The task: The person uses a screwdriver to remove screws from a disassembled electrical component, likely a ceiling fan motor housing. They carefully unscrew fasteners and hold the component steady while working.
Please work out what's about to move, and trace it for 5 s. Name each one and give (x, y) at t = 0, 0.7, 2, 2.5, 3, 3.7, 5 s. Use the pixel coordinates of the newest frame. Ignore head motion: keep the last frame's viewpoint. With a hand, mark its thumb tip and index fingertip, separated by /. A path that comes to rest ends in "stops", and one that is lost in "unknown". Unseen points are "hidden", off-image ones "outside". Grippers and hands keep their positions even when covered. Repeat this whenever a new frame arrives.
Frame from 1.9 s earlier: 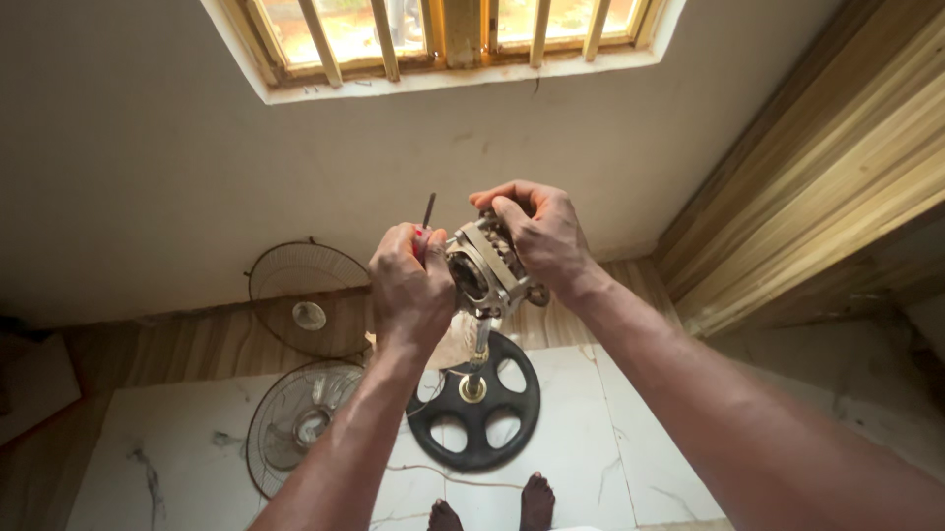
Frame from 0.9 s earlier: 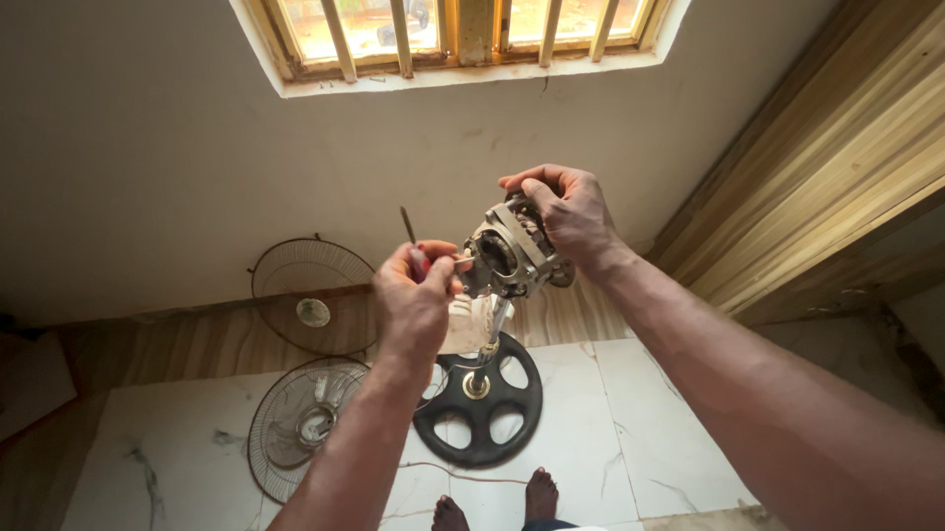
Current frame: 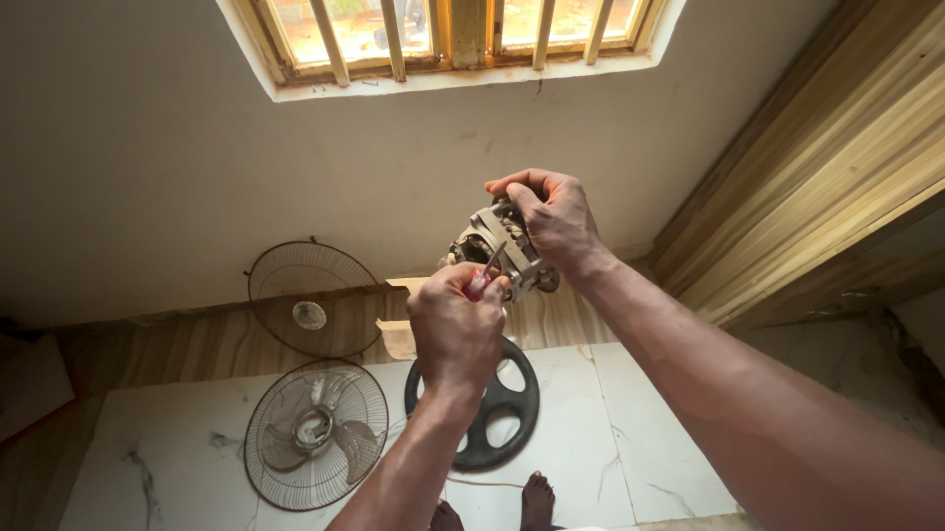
red-handled screwdriver: (481, 276) (468, 306) (471, 304) (472, 305) (472, 306) (470, 305) (477, 301)
left hand: (500, 277)/(495, 280) (479, 307)/(486, 296) (482, 303)/(483, 299) (489, 306)/(485, 298) (485, 307)/(486, 291) (484, 307)/(486, 292) (483, 294)/(476, 318)
right hand: (510, 185)/(493, 192) (514, 215)/(506, 191) (508, 278)/(503, 200) (508, 276)/(507, 201) (516, 280)/(506, 201) (515, 279)/(506, 200) (498, 288)/(498, 198)

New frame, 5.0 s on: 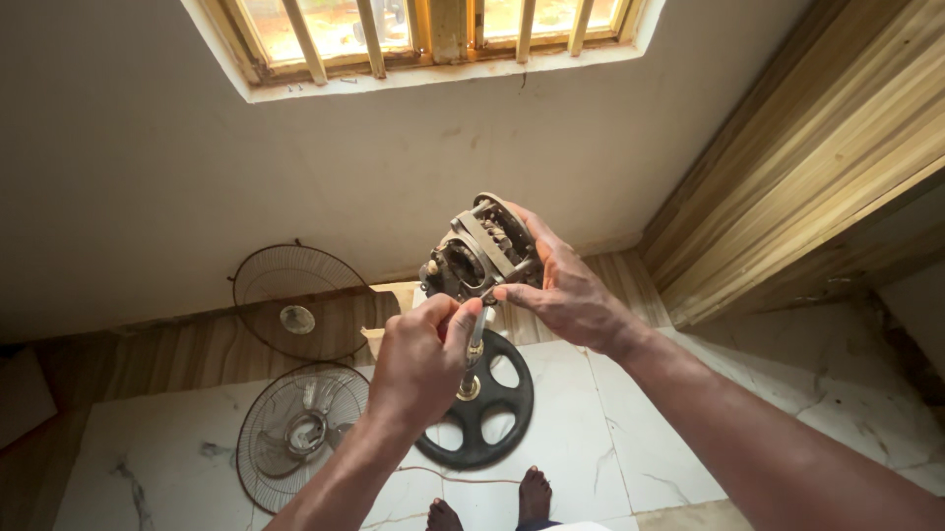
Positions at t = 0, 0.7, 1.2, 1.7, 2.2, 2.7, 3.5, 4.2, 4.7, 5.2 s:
left hand: (476, 303)/(469, 327) (474, 305)/(473, 330) (459, 302)/(461, 328) (454, 299)/(448, 325) (467, 302)/(455, 311) (468, 299)/(453, 320) (462, 297)/(448, 322) (453, 290)/(456, 325) (458, 289)/(450, 313) (473, 318)/(444, 325)
right hand: (492, 297)/(490, 202) (498, 295)/(497, 206) (499, 291)/(499, 202) (499, 295)/(498, 204) (500, 292)/(499, 203) (505, 296)/(501, 202) (523, 288)/(501, 208) (503, 299)/(503, 278) stops

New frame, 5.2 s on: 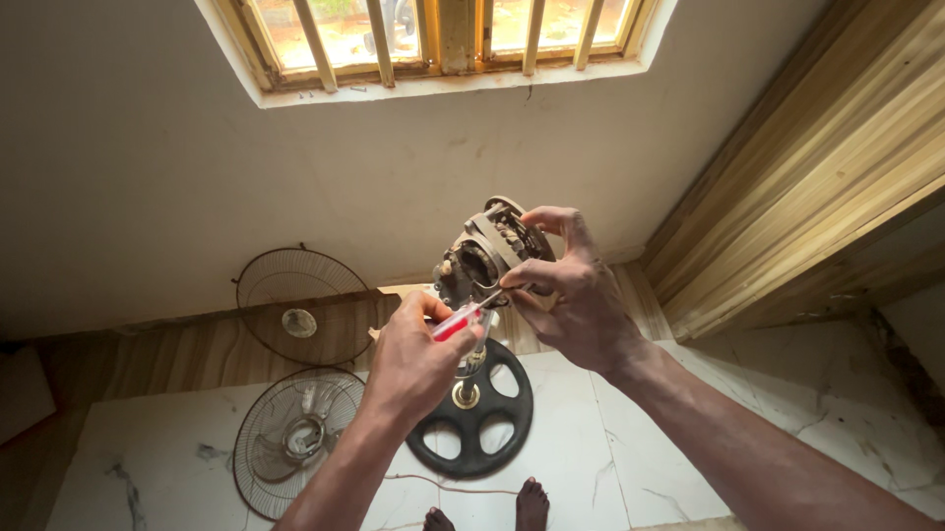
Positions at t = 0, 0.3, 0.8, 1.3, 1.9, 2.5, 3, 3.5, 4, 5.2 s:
red-handled screwdriver: (464, 316) (469, 303) (465, 299) (462, 307) (460, 310) (468, 301) (475, 297) (478, 298) (470, 304) (480, 301)
left hand: (479, 321)/(451, 327) (458, 291)/(449, 334) (480, 290)/(444, 314) (482, 312)/(444, 308) (469, 307)/(444, 330) (479, 296)/(464, 321) (474, 287)/(471, 323) (472, 280)/(475, 313) (491, 296)/(469, 305) (477, 286)/(479, 313)
right hand: (508, 301)/(504, 285) (510, 304)/(504, 285) (507, 301)/(503, 285) (509, 300)/(508, 284) (508, 302)/(506, 288) (519, 283)/(536, 286) (518, 272)/(516, 282) stops

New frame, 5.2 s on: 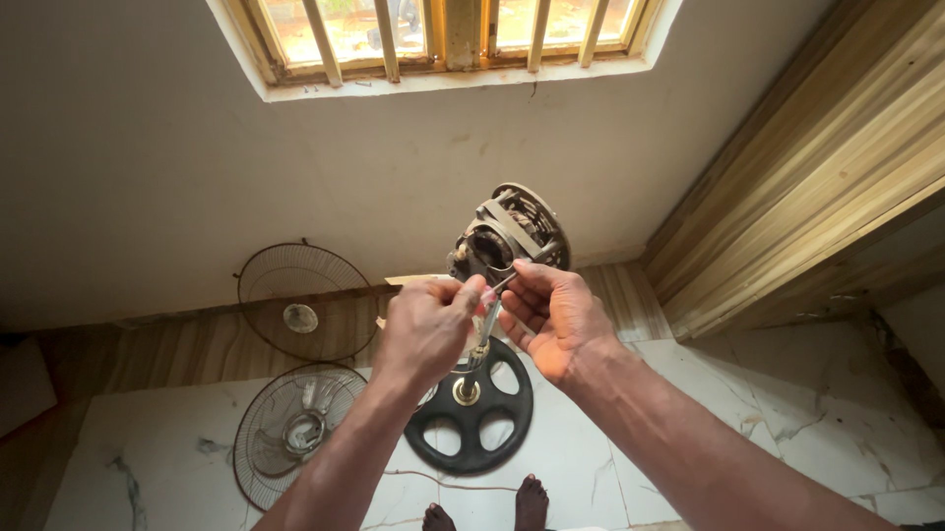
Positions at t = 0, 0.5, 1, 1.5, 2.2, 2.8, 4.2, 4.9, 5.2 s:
red-handled screwdriver: (484, 295) (482, 291) (484, 292) (473, 298) (483, 290) (473, 298) (475, 293) (469, 305) (460, 317)
long metal screw: hidden hidden hidden hidden hidden hidden hidden (497, 284) (480, 299)
left hand: (481, 280)/(483, 308) (480, 283)/(482, 308) (480, 284)/(471, 302) (491, 281)/(463, 287) (473, 292)/(474, 318) (488, 279)/(463, 301) (485, 279)/(476, 302) (480, 302)/(472, 314) (456, 325)/(454, 342)
right hand: (523, 263)/(527, 275) (521, 263)/(524, 273) (520, 263)/(521, 276) (519, 262)/(520, 274) (518, 264)/(519, 273) (516, 263)/(517, 273) (517, 258)/(518, 271) (504, 270)/(507, 275) (487, 290)/(491, 295)

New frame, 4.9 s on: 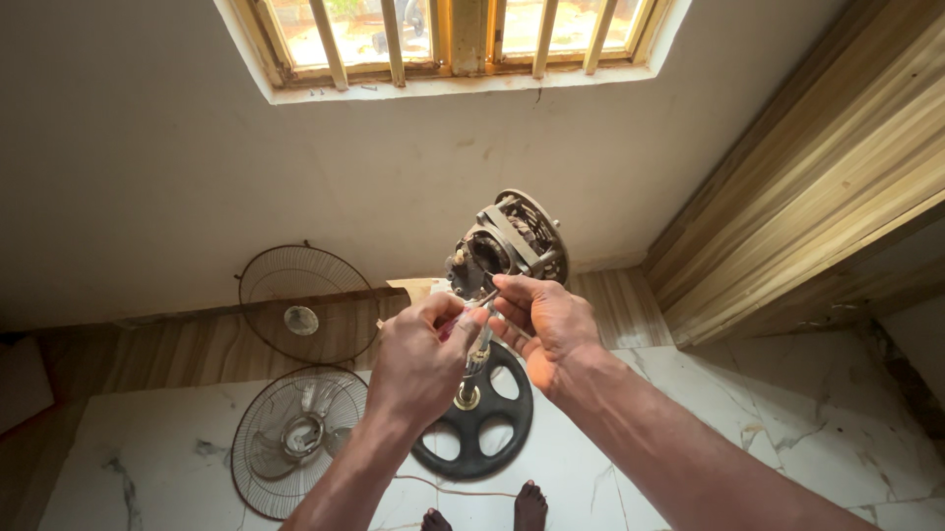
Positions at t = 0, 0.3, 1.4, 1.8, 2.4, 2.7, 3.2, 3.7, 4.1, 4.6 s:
red-handled screwdriver: (470, 311) (460, 323) (404, 317) (407, 317) (411, 317) (405, 317) (397, 367) (424, 361) (411, 347) (419, 298)
metal fan motor: (508, 245) (507, 250) (507, 250) (507, 250) (507, 250) (507, 250) (507, 250) (504, 267) (519, 255) (534, 258)
long metal screw: (498, 291) (481, 305) (485, 283) (465, 297) (447, 312) (446, 317) hidden hidden hidden hidden
left hand: (480, 309)/(472, 320) (456, 331)/(453, 348) (395, 287)/(409, 273) (396, 292)/(420, 265) (400, 291)/(441, 242) (396, 290)/(440, 239) (391, 331)/(434, 314) (421, 347)/(442, 329) (403, 331)/(430, 314) (416, 287)/(430, 282)
right hand: (505, 276)/(508, 282) (488, 297)/(492, 302) (511, 293)/(490, 297) (500, 301)/(486, 304) (481, 316)/(470, 315) (531, 283)/(505, 292) (561, 237)/(566, 227) (485, 222)/(489, 213) (477, 235)/(495, 241) (495, 248)/(514, 245)

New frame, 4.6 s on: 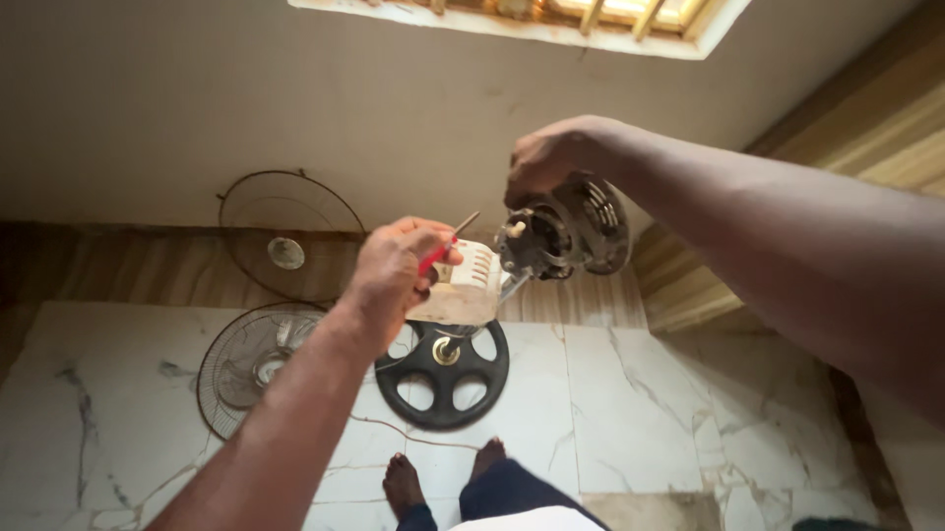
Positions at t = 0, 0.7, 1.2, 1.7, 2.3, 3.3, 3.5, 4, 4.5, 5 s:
red-handled screwdriver: (440, 249) (469, 229) (470, 234) (472, 238) (471, 236) (476, 236) (471, 240) stops
left hand: (440, 237)/(454, 235) (468, 231)/(474, 226) (468, 229)/(477, 234) (466, 240)/(477, 240) (481, 235)/(473, 239) (480, 234)/(480, 253) (474, 220)/(471, 241) (483, 236)/(482, 258) (475, 246)/(475, 259) (478, 247)/(477, 262)
right hand: (518, 210)/(535, 211) (507, 213)/(521, 224) (511, 222)/(509, 238) (507, 226)/(508, 238) (505, 232)/(511, 245) (507, 221)/(512, 234) stops

